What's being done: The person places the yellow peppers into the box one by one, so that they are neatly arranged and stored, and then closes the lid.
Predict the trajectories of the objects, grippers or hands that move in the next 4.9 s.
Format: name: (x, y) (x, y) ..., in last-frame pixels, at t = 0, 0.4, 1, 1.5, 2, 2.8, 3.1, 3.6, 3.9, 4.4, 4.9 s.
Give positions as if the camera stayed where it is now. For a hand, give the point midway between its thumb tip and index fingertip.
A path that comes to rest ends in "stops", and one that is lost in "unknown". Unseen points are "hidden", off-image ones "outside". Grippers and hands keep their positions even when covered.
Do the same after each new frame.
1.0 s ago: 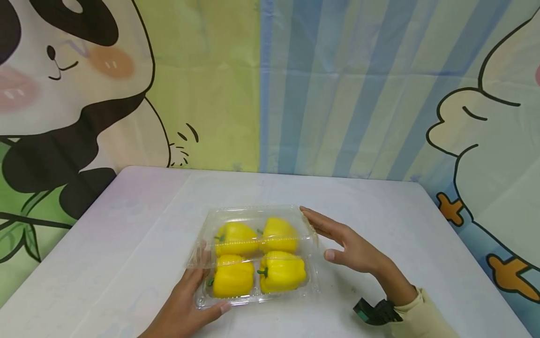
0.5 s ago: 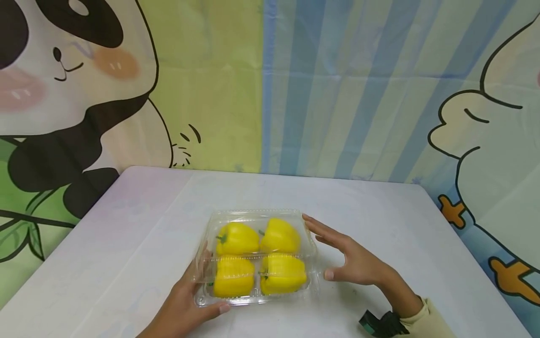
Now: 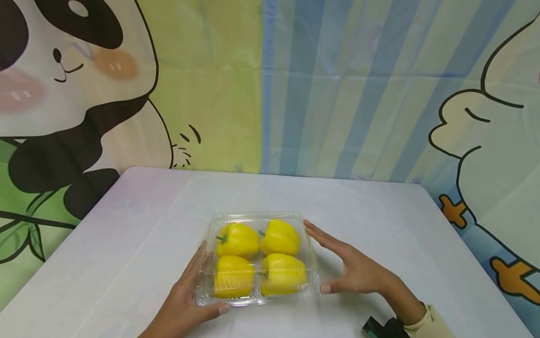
left hand: (215, 272) (212, 273) (207, 271) (203, 273) (201, 273) (201, 286) (200, 287) stops

